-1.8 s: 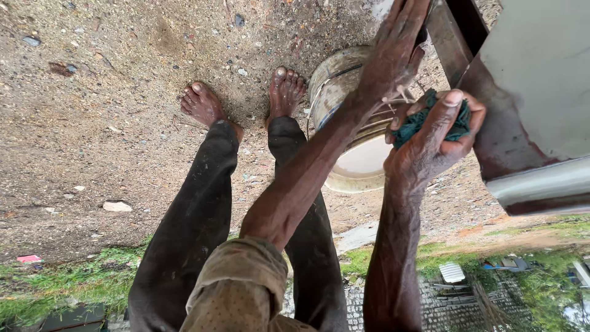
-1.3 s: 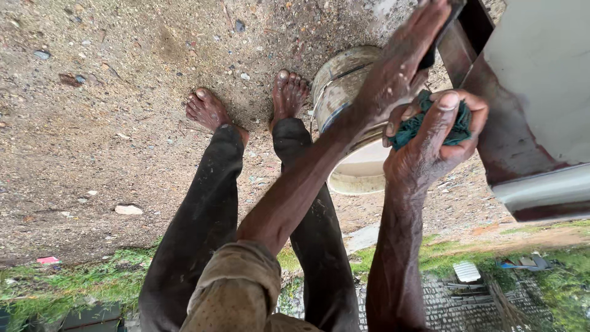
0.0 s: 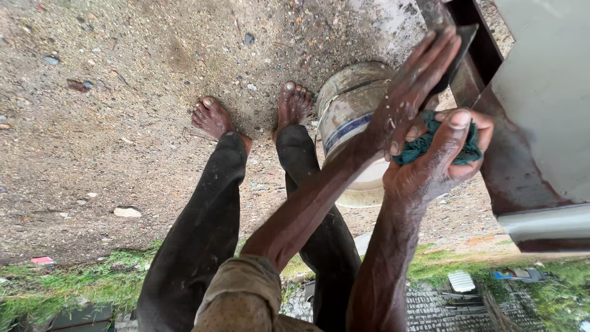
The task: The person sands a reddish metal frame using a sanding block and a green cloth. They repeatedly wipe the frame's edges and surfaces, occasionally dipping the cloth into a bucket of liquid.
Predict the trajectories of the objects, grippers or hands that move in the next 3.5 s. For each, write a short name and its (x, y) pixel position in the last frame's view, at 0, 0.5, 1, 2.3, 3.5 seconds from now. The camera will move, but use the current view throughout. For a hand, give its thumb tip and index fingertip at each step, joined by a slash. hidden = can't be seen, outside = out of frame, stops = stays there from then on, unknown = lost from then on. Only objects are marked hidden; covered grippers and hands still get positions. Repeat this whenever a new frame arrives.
dark sandpaper sanding block: (457, 53) (451, 35) (450, 32) (461, 26) (444, 77)
left hand: (452, 91)/(457, 37) (446, 81)/(455, 31) (447, 89)/(449, 35) (446, 71)/(451, 31) (441, 79)/(477, 36)

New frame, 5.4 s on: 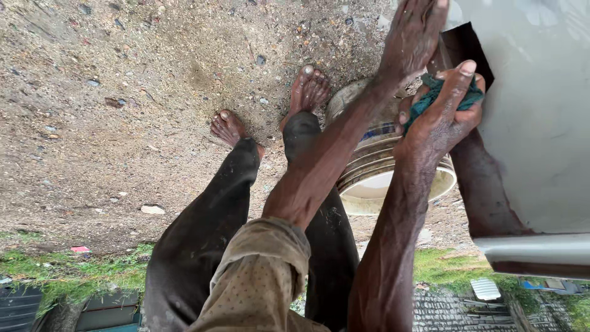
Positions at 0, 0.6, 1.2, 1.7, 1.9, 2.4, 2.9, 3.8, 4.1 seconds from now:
green cloth: (441, 97) (451, 109) (487, 116) (509, 126) (513, 127) (511, 123) stops
left hand: (457, 22)/outside (456, 19)/outside (447, 41)/(451, 9) (459, 13)/outside (451, 38)/(457, 1) (452, 37)/(452, 5) (443, 38)/(445, 7) (441, 62)/(444, 24) unknown
right hand: (474, 72)/(443, 85) (488, 76)/(456, 98) (518, 102)/(486, 111) (537, 114)/(517, 115) (535, 116)/(523, 111) (535, 110)/(519, 112) (528, 111)/(515, 113) (531, 118)/(519, 108) (527, 112)/(513, 109)

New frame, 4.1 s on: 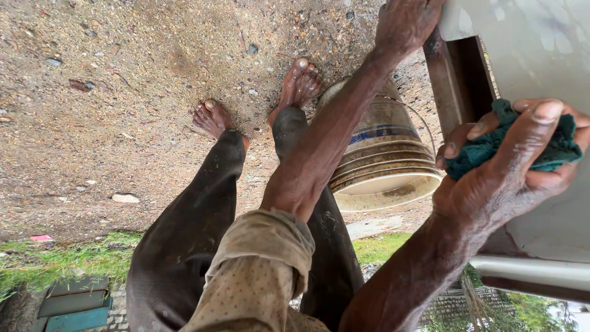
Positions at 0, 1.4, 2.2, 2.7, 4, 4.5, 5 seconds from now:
dark sandpaper sanding block: hidden (443, 52) (444, 49) (442, 18) hidden hidden (438, 26)
right hand: (527, 134)/(510, 126) (527, 134)/(516, 121) (527, 138)/(515, 127) (529, 132)/(516, 121) (521, 131)/(509, 126) (528, 134)/(511, 127) (524, 141)/(524, 126)

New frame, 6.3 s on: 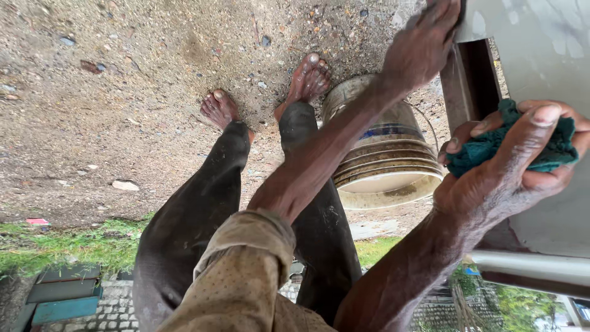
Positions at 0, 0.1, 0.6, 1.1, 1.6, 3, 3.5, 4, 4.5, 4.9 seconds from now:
green cloth: (507, 142) (500, 140) (498, 140) (501, 149) (382, 197) (454, 19) hidden hidden hidden hidden
dark sandpaper sanding block: (458, 17) (454, 46) (454, 39) (454, 31) (314, 94) (253, 146) (257, 148) (266, 144) (313, 142) (308, 172)
left hand: (464, 32)/outside (448, 60)/(460, 20) (443, 25)/(440, 10) (463, 43)/outside (317, 105)/(317, 87) (246, 164)/(259, 141) (248, 170)/(260, 147) (258, 165)/(268, 142) (287, 154)/(297, 140) (287, 177)/(292, 161)
right hand: (528, 131)/(519, 122) (528, 132)/(517, 125) (517, 137)/(509, 128) (519, 142)/(510, 134) (382, 181)/(385, 173) (460, 23)/(446, 9) unknown

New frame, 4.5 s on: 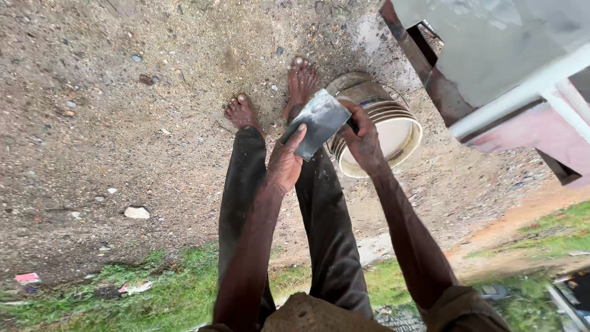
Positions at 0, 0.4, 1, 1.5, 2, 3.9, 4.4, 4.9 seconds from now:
green cloth: hidden hidden hidden (293, 178) (325, 151) (412, 138) (430, 137) (465, 137)
dark sandpaper sanding block: (318, 122) (317, 148) (281, 156) (304, 151) (363, 150) hidden hidden hidden
left hand: (301, 130)/(306, 122) (302, 152)/(302, 143) (268, 164)/(268, 157) (298, 153)/(299, 147) (339, 157)/(332, 132) (413, 141)/(433, 130) (443, 141)/(451, 129) (470, 135)/(486, 125)
right hand: (339, 124)/(339, 108) (336, 152)/(341, 135) (365, 69)/(365, 64) (325, 177)/(330, 153) (366, 154)/(369, 148) unknown

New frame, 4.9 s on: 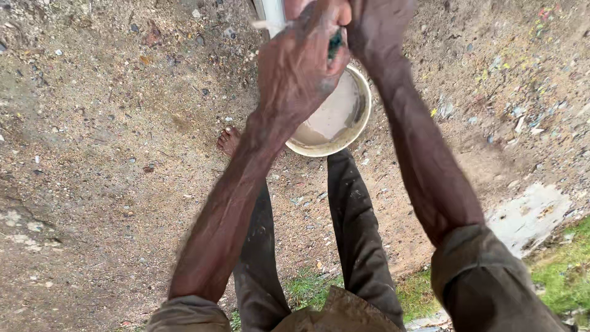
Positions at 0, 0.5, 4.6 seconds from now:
green cloth: (335, 43) (246, 67) hidden
left hand: (342, 36)/(338, 12) (254, 65)/(249, 47) outside

